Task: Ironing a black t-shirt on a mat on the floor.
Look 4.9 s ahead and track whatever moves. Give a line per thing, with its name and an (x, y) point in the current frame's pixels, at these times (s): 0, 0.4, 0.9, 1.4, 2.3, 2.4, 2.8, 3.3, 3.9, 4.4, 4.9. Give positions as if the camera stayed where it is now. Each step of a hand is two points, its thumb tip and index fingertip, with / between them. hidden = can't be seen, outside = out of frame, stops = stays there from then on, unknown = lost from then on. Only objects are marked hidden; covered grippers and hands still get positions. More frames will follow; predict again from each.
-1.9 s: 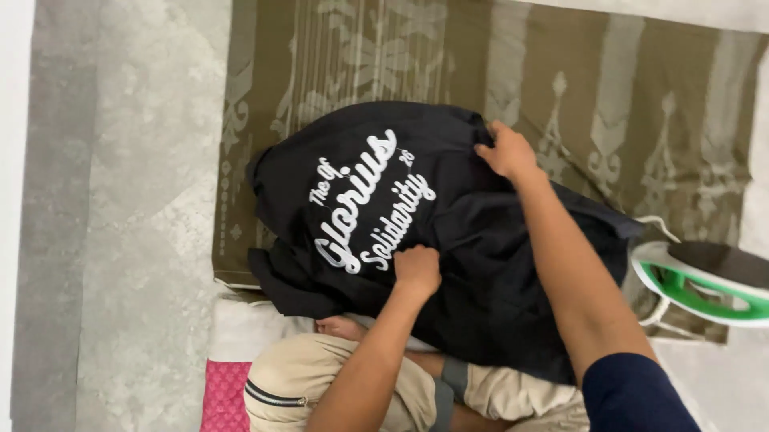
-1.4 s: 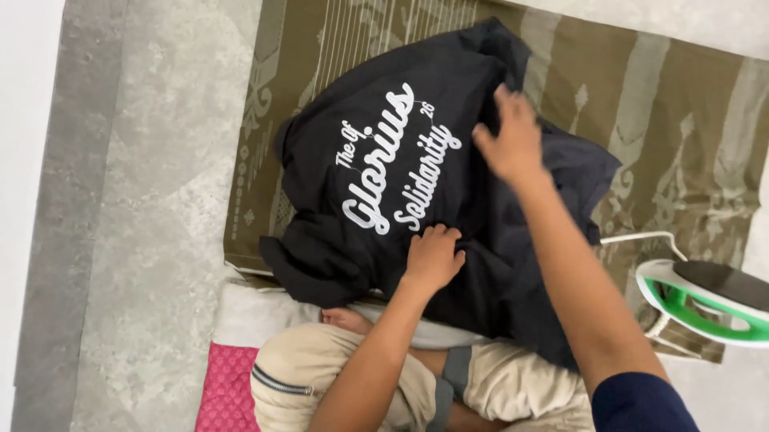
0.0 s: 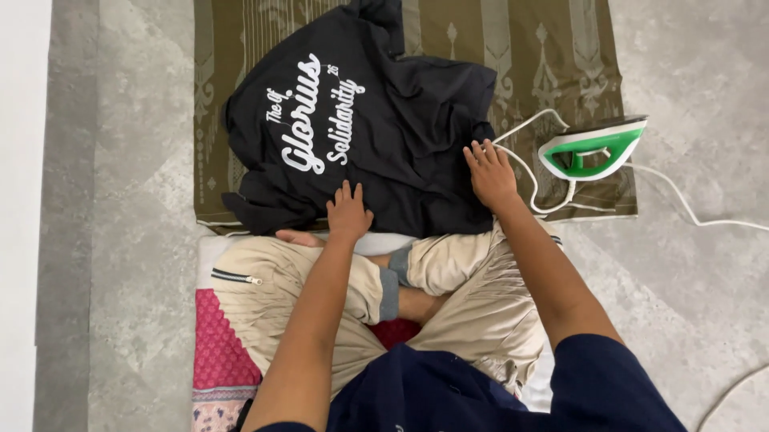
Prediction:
black t-shirt with white lettering: (367, 138) (369, 135) (369, 135) (369, 135) (369, 135) (369, 135) (369, 135) (376, 147) (376, 89) (370, 83) (375, 88)
left hand: (368, 211)/(358, 186) (369, 211)/(360, 187) (370, 212)/(360, 188) (371, 212)/(360, 189) (370, 206)/(359, 189) (370, 204)/(359, 188) (324, 91)/(321, 87) (322, 38)/(314, 40) (291, 50)/(273, 27) (266, 154)/(236, 157) (288, 202)/(261, 198)
right hand: (475, 174)/(466, 150) (469, 173)/(485, 162) (476, 189)/(494, 176) (502, 202)/(507, 206) (477, 181)/(490, 174) (478, 181)/(491, 171) (483, 115)/(498, 105) (468, 79)/(476, 79) (487, 52)/(496, 38) (464, 176)/(492, 175) (519, 162)/(533, 160)

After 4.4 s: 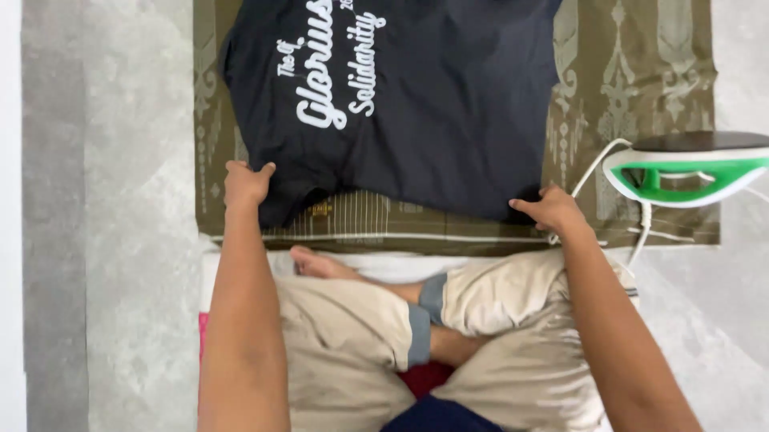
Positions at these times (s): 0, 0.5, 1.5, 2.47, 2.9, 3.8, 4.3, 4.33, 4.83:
black t-shirt with white lettering: (396, 78) (403, 86) (399, 84) (405, 78) (416, 86) (408, 89) (407, 99) stops
left hand: (273, 168)/(239, 168) (299, 231)/(268, 222) (357, 232)/(348, 221) (358, 213)/(350, 200) (393, 231)/(376, 228) (348, 222)/(329, 188) (330, 224)/(300, 195) (333, 228)/(299, 198) (322, 238)/(306, 233)
right hand: (509, 200)/(542, 197) (572, 178)/(589, 177) (546, 194)/(570, 182) (551, 165)/(555, 158) (574, 173)/(601, 163) (500, 195)/(500, 187) (495, 215)/(497, 207) (495, 216)/(497, 208) (491, 219)/(487, 206)

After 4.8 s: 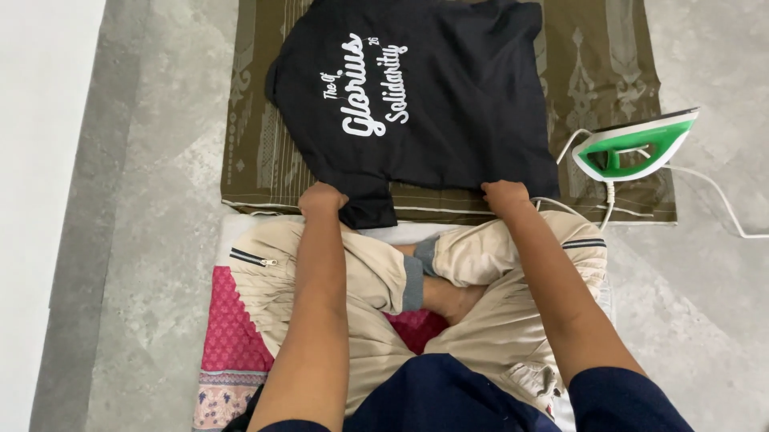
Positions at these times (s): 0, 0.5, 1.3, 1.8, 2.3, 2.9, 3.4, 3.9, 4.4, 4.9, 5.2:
left hand: (341, 202)/(326, 201) (336, 206)/(325, 211) (344, 26)/(334, 12) (363, 41)/(351, 24) (369, 33)/(359, 15) (328, 153)/(307, 154) (316, 158)/(304, 165) (333, 172)/(314, 158) (427, 194)/(417, 173) (455, 179)/(464, 162) (516, 173)/(516, 148)
right hand: (488, 197)/(484, 188) (485, 206)/(483, 198) (495, 47)/(502, 25) (494, 27)/(500, 40) (470, 33)/(476, 23) (426, 159)/(428, 149) (375, 187)/(385, 179) (413, 197)/(422, 188) (541, 181)/(555, 179) (545, 176)/(561, 174) (567, 186)/(564, 201)

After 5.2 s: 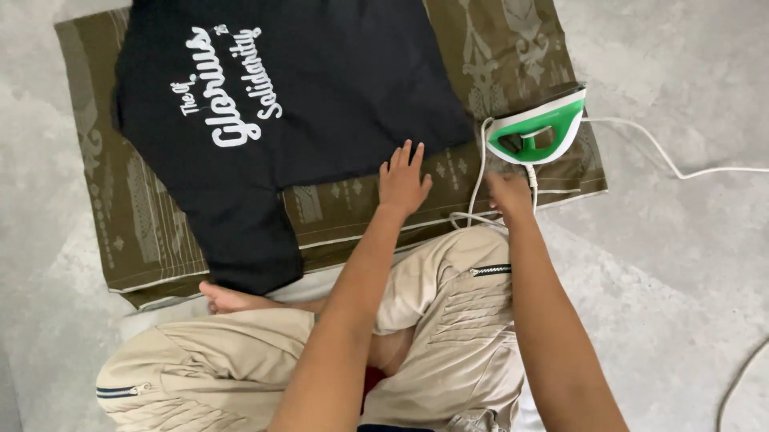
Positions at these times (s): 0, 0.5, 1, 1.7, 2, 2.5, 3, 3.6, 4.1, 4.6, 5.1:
green and white corded iron: (536, 128) (536, 128) (472, 94) (390, 115) (423, 98) (381, 106) (410, 84) (392, 88) (363, 88) (391, 85) (340, 86)
left hand: (426, 178)/(419, 147) (433, 192)/(428, 160) (339, 191)/(321, 167) (327, 187)/(314, 162) stops
right hand: (489, 175)/(490, 191) (524, 158)/(554, 153) (450, 107)/(473, 89) (363, 124)/(385, 106) (388, 94)/(417, 81) (344, 109)/(376, 94) (369, 82)/(406, 70) (356, 93)/(386, 75) (319, 85)/(355, 73) (358, 87)/(385, 70) (305, 91)/(330, 69)

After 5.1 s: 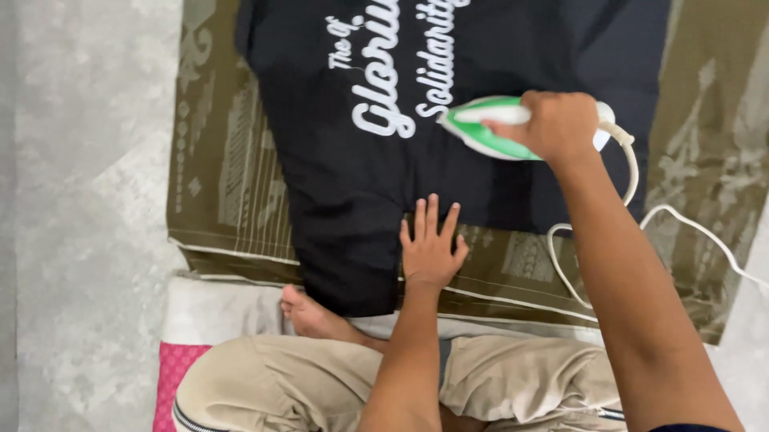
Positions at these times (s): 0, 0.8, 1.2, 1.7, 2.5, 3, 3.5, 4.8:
green and white corded iron: (523, 127) (415, 93) (369, 71) (337, 60) (641, 136) (640, 133) (553, 111) (305, 79)
right hand: (493, 124)/(533, 111) (374, 95)/(419, 76) (323, 58)/(373, 52) (291, 48)/(333, 36) (614, 106)/(661, 126) (617, 99)/(659, 121) (521, 115)/(564, 102) (257, 95)/(297, 67)

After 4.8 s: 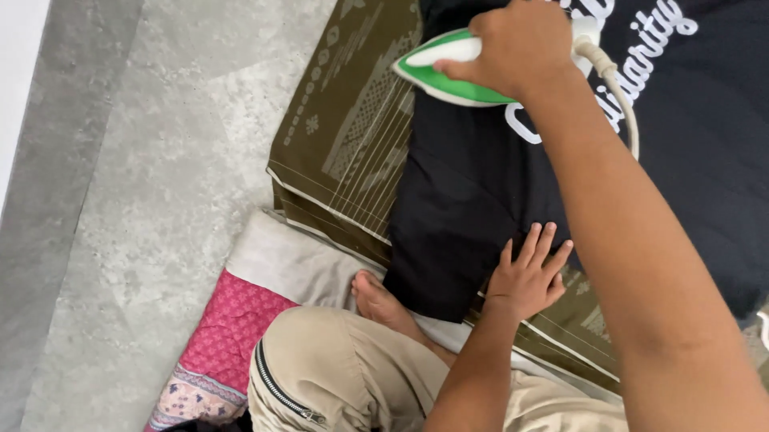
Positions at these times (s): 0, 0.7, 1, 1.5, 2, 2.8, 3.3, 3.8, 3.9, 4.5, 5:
green and white corded iron: (493, 66) (518, 140) (657, 187) (712, 278) (681, 289) (540, 209) (542, 235) (554, 248) (546, 266) (467, 257) (450, 263)
left hand: (555, 276)/(567, 243) (559, 278)/(573, 243) (559, 281)/(574, 249) (559, 284)/(571, 252) (483, 304)/(494, 267) (364, 224)/(345, 228) (372, 228)/(344, 224) (388, 276)/(362, 272) (384, 284)/(358, 276) (379, 289)/(365, 262) (379, 292)/(369, 273)
right hand: (435, 65)/(487, 49) (469, 132)/(516, 126) (620, 162)/(663, 172) (679, 257)/(720, 270) (657, 272)/(691, 266) (513, 184)/(552, 188) (516, 216)/(555, 207) (533, 243)/(570, 236) (525, 263)/(564, 253) (434, 242)/(477, 237) (418, 242)/(458, 235)

